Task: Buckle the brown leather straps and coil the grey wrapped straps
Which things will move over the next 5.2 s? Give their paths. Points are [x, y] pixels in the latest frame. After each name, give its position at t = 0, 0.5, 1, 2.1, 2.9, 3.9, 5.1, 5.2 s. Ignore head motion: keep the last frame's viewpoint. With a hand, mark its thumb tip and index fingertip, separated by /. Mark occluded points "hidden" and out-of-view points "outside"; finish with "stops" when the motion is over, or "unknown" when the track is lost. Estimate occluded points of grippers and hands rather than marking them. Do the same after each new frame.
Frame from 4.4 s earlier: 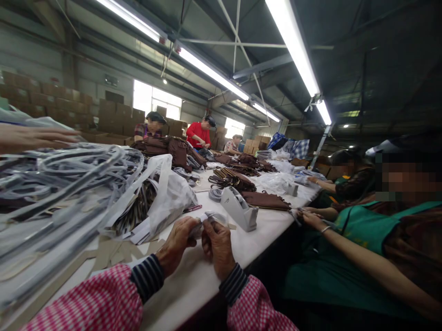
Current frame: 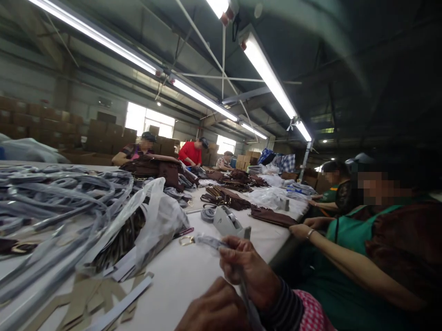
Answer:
grey wrapped strap with metal clasp: [231, 257] [232, 256] [219, 235] [235, 231] [222, 231] [213, 236] [239, 246] [236, 243]
left hand: [244, 315]/[247, 311] [222, 205]/[230, 218] [216, 200]/[228, 208] [211, 204]/[211, 200] [213, 207]/[205, 225] [201, 211]/[196, 218] [231, 244]/[224, 256] [232, 240]/[228, 253]
right hand: [218, 251]/[220, 251] [232, 252]/[228, 269] [212, 214]/[211, 233] [226, 205]/[232, 222] [212, 210]/[216, 220] [207, 226]/[203, 244] unknown

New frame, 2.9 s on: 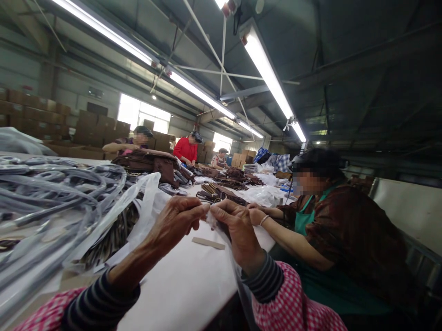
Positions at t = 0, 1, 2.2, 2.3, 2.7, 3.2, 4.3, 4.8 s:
grey wrapped strap with metal clasp: [220, 228] [210, 233] [235, 243] [233, 240] [237, 250] [233, 232] [240, 245] hidden
left hand: [211, 204]/[202, 222] [198, 208]/[192, 215] [228, 241]/[220, 253] [229, 238]/[224, 251] [240, 257]/[238, 268] [244, 223]/[243, 231] [245, 242]/[237, 261] unknown
right hand: [210, 207]/[213, 217] [204, 223]/[199, 241] unknown

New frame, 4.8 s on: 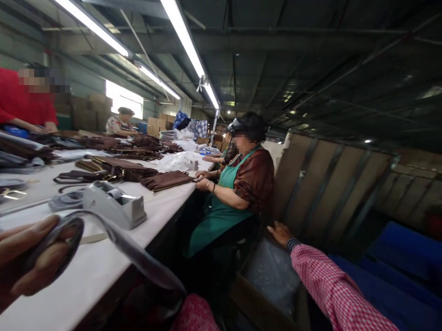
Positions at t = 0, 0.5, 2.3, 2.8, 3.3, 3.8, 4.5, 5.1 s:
grey wrapped strap with metal clasp: hidden hidden [104, 239] [27, 219] [100, 222] outside [85, 243] [81, 255]
right hand: [264, 225]/[269, 224] [203, 234]/[200, 224] [123, 222]/[122, 241] [29, 301]/[10, 325] [107, 207]/[125, 212] outside [119, 254]/[123, 229] [117, 237]/[116, 259]

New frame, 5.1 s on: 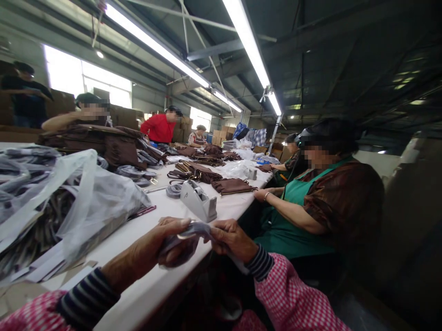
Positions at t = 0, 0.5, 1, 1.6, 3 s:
grey wrapped strap with metal clasp: [191, 233] [175, 227] [175, 227] [159, 230] [158, 247]
right hand: [210, 227]/[206, 244] [175, 239]/[193, 222] [180, 234]/[190, 216] [170, 231]/[168, 231] [166, 256]/[169, 250]

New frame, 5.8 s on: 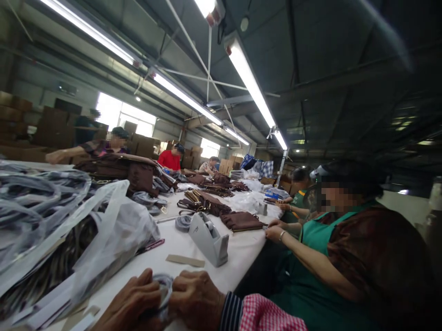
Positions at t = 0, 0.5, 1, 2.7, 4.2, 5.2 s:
grey wrapped strap with metal clasp: [162, 291] [162, 286] [161, 289] hidden [134, 224] [159, 248]
beige cardboard strip: [185, 260] [185, 260] [185, 260] [177, 262] [160, 261] [187, 267]
right hand: [168, 317]/[172, 310] [160, 322]/[163, 305] [161, 319]/[162, 304] [185, 269]/[186, 264] [164, 265]/[167, 273] [186, 293]/[188, 301]

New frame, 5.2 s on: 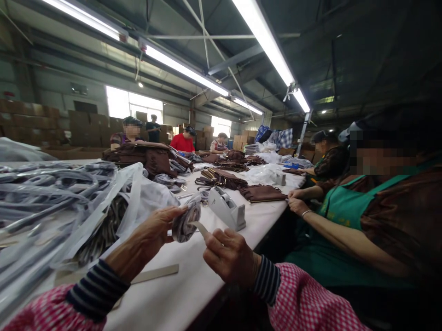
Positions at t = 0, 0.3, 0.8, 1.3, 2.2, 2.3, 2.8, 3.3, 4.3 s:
grey wrapped strap with metal clasp: [179, 217] [187, 223] [193, 228] [200, 222] [202, 243] [205, 249] [202, 243] [208, 249] [197, 233]
beige cardboard strip: [204, 232] [203, 228] [205, 233] [202, 234] [207, 248] [207, 247] [205, 243] hidden hidden
right hand: [206, 251]/[209, 257] [204, 252]/[209, 255] [204, 253]/[209, 256] [207, 243]/[204, 246] [209, 258]/[209, 250] [208, 259]/[207, 242] [204, 255]/[211, 250] [209, 248]/[210, 251] [206, 239]/[194, 226]

